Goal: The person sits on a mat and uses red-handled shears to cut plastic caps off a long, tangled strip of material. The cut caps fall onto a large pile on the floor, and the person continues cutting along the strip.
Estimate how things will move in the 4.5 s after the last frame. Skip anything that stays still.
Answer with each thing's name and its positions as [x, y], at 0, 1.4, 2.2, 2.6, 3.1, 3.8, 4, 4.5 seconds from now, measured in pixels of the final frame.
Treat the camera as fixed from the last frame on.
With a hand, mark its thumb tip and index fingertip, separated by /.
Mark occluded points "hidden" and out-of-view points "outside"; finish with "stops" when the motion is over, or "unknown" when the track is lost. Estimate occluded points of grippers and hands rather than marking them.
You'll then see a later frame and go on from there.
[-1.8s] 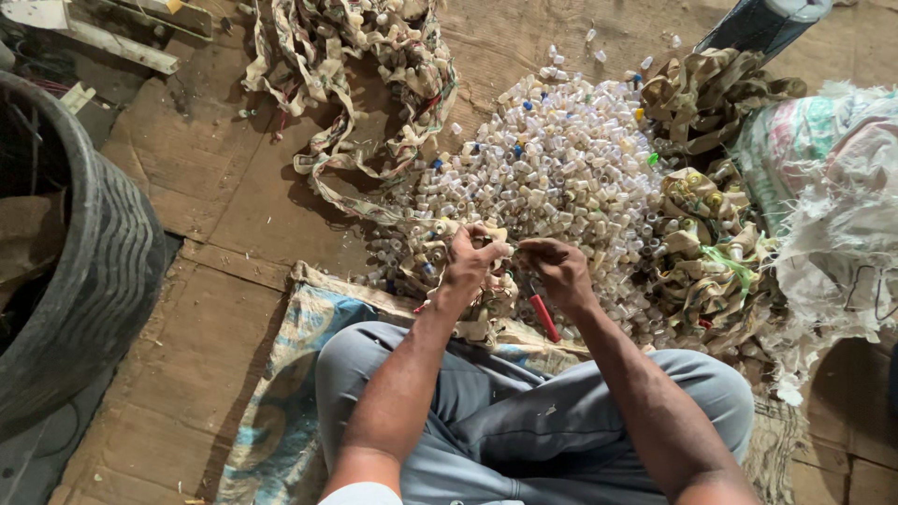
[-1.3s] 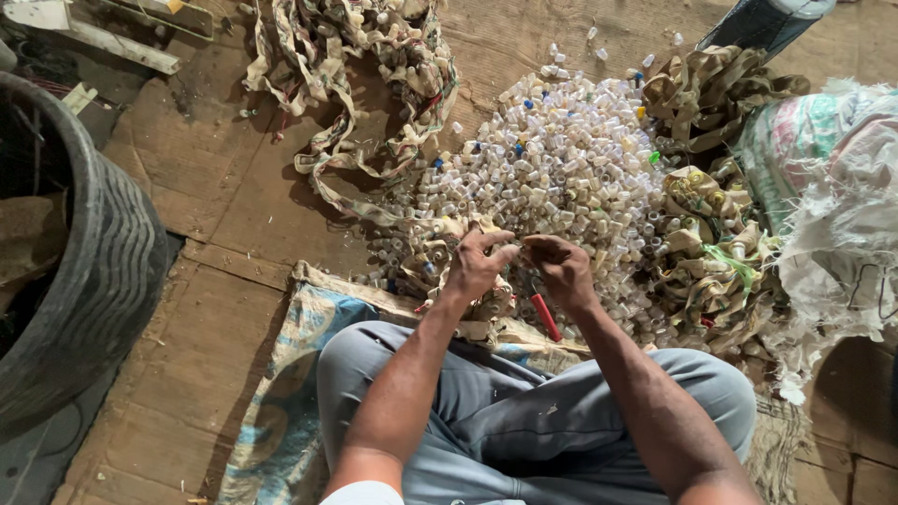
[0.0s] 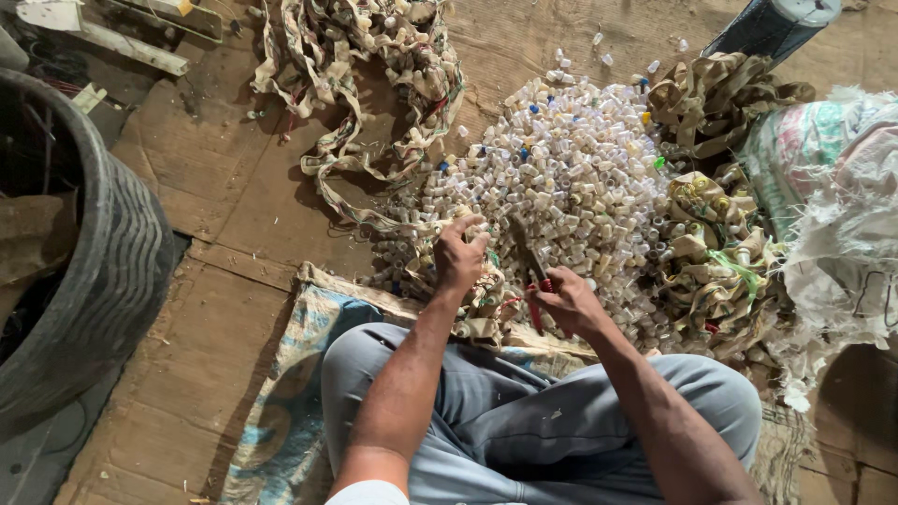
red-handled shears: [533, 269] [518, 273] [541, 269] [540, 285] [556, 315] stops
long tangled beige strip with caps: [470, 230] [473, 233] [468, 232] [469, 231] [495, 249] [488, 251] [486, 243] [485, 252]
left hand: [487, 233]/[480, 217] [486, 233]/[485, 220] [477, 233]/[476, 220] [479, 235]/[476, 219] [508, 277]/[514, 253] [499, 254]/[500, 239] [498, 254]/[500, 238] [506, 258]/[500, 254]
right hand: [531, 292]/[536, 291] [516, 302]/[516, 301] [535, 287]/[541, 297] [537, 296]/[547, 299] [526, 248]/[518, 238] [519, 252]/[514, 253] [529, 248]/[520, 251] [534, 239]/[524, 245]

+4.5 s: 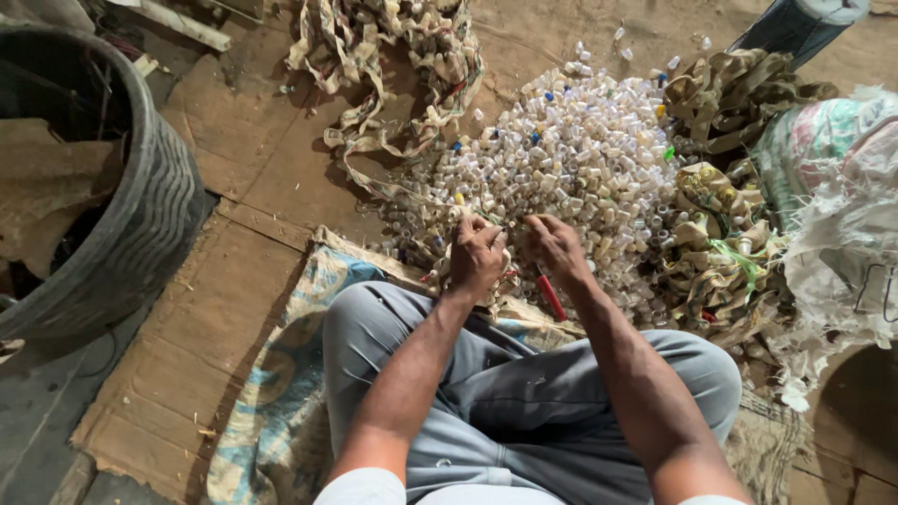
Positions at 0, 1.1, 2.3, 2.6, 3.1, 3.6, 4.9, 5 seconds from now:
red-handled shears: [544, 286] [535, 256] [519, 253] [518, 255] [522, 250] [534, 243] [554, 298] [554, 298]
long tangled beige strip with caps: [485, 229] [475, 218] [476, 214] [477, 216] [480, 214] [471, 215] [506, 238] [507, 239]
left hand: [505, 236]/[500, 232] [488, 214]/[486, 214] [488, 216]/[486, 219] [486, 222]/[488, 227] [485, 221]/[491, 220] [486, 218]/[483, 213] [517, 267]/[518, 258] [527, 278]/[528, 270]
right hand: [533, 220]/[524, 226] [540, 280]/[542, 276] [533, 282]/[536, 280] [531, 284]/[537, 278] [529, 277]/[519, 275] [533, 262]/[537, 268] [532, 240]/[516, 230] [528, 240]/[519, 229]

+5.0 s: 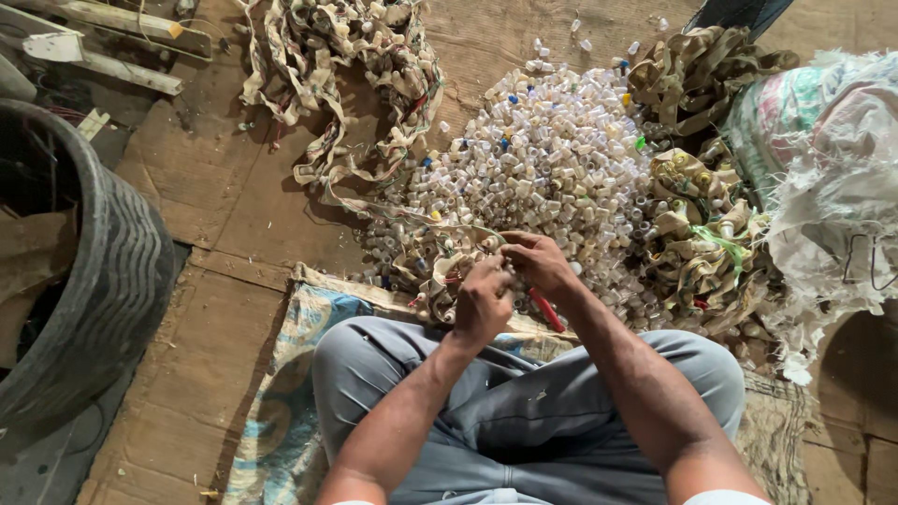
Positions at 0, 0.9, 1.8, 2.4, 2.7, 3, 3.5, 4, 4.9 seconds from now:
red-handled shears: [542, 303] [542, 303] [542, 303] [528, 271] [521, 264] [502, 264] [502, 264] [508, 264] [530, 260]
long tangled beige strip with caps: [485, 250] [470, 247] [462, 243] [457, 235] [455, 234] [457, 230] [460, 230] [461, 231] [449, 234]
left hand: [510, 287]/[510, 279] [484, 258]/[464, 229] [482, 242]/[484, 241] [471, 228]/[469, 227] [466, 223]/[464, 222] [469, 227]/[465, 221] [472, 233]/[471, 224] [473, 235]/[474, 224] [455, 229]/[453, 227]
right hand: [508, 247]/[498, 236] [496, 252]/[491, 239] [518, 230]/[514, 224] [534, 289]/[545, 298] [527, 285]/[532, 295] [509, 291]/[515, 297] [507, 290]/[514, 296] [512, 288]/[505, 276] [532, 275]/[540, 278]

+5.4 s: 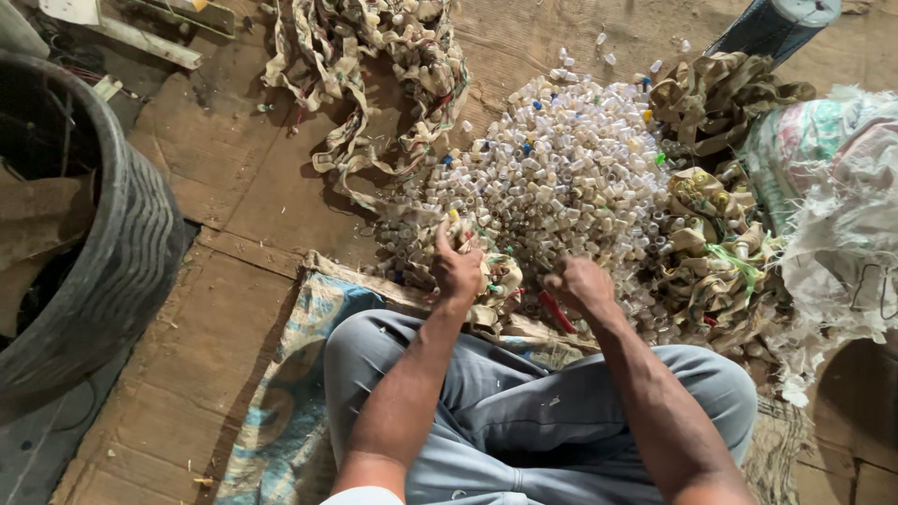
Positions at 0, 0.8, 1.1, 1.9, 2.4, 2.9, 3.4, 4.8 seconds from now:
red-handled shears: [550, 303] [558, 307] [558, 307] [558, 307] [558, 307] [546, 295] [550, 258] [525, 266]
long tangled beige strip with caps: [464, 238] [507, 250] [515, 246] [495, 248] [507, 244] [475, 236] stops
left hand: [476, 251]/[441, 221] [519, 282]/[537, 248] [506, 284]/[526, 245] [498, 251]/[497, 241] [516, 247]/[518, 225] [490, 230]/[489, 227] [479, 220]/[479, 221] [490, 227]/[489, 220]
right hand: [550, 278]/[560, 279] [529, 280]/[518, 265] [539, 246]/[533, 233] [539, 230]/[532, 233] [533, 246]/[524, 236] [554, 302]/[562, 280] [546, 279]/[550, 294] [526, 292]/[528, 292]

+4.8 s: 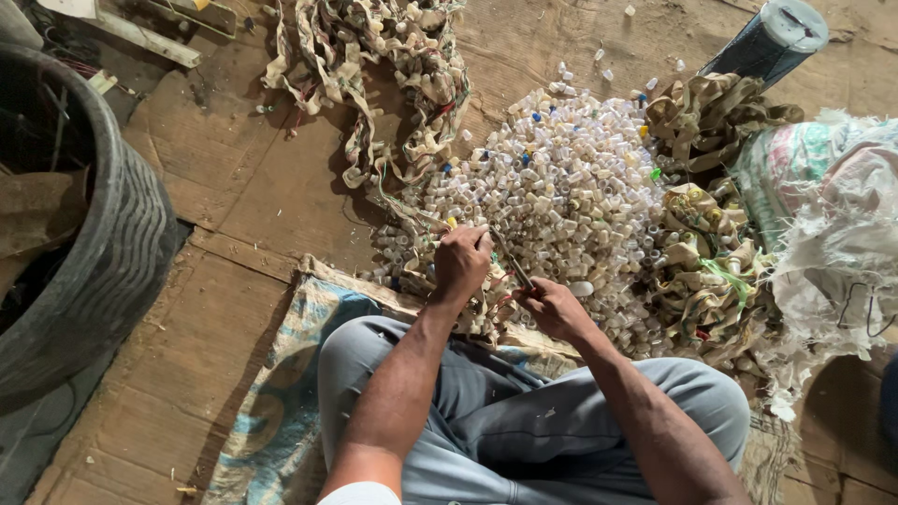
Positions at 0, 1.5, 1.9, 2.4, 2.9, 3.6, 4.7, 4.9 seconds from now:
red-handled shears: [518, 272] [543, 293] [548, 318] [548, 318] [548, 318] [548, 318] [551, 310] [550, 299]
long tangled beige strip with caps: [474, 237] [473, 247] [489, 255] [483, 265] [495, 240] [493, 241] [469, 234] [464, 232]
left hand: [486, 233]/[484, 225] [488, 245]/[492, 237] [523, 284]/[525, 273] [480, 247]/[472, 249] [502, 252]/[514, 234] [500, 260]/[495, 218] [486, 233]/[487, 237] [478, 229]/[476, 231]
right hand: [519, 298]/[520, 297] [534, 305]/[555, 311] [532, 267]/[520, 261] [520, 288]/[513, 282] [533, 258]/[519, 254] [541, 252]/[532, 268] [534, 309]/[548, 306] [544, 305]/[553, 310]

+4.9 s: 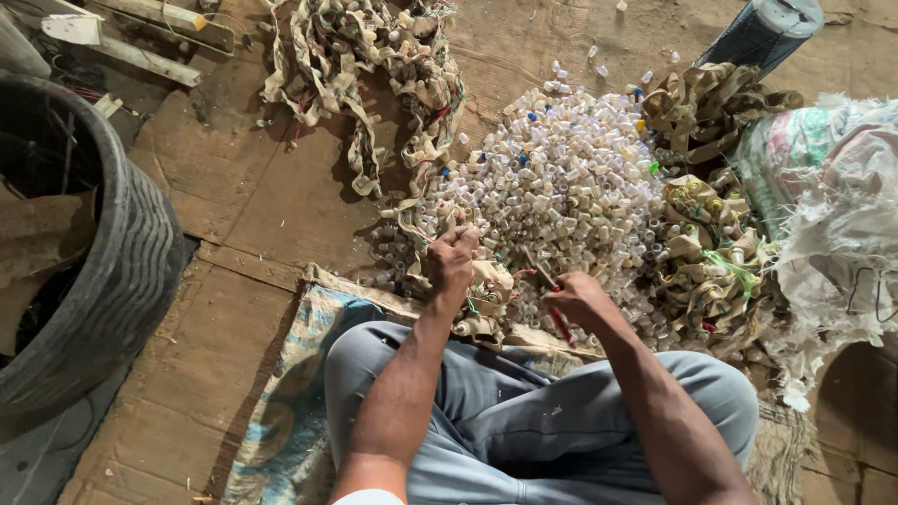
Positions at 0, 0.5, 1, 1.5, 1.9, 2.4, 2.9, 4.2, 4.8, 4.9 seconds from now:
red-handled shears: [553, 296] [538, 263] [512, 276] [508, 272] [510, 275] [506, 273] [506, 269] [510, 281] [501, 274] [500, 274]
left hand: [476, 229]/[475, 231] [466, 225]/[462, 231] [467, 230]/[469, 232] [473, 229]/[471, 227] [471, 234]/[476, 236] [468, 237]/[474, 237] [460, 234]/[470, 232] [477, 251]/[473, 255] [467, 245]/[463, 254] [469, 246]/[465, 254]
right hand: [547, 302]/[556, 307] [542, 303]/[535, 274] [532, 310]/[525, 295] [529, 309]/[520, 291] [532, 311]/[519, 294] [526, 307]/[521, 296] [519, 300]/[512, 295] [517, 308]/[525, 301] [523, 304]/[505, 296] [523, 303]/[501, 298]

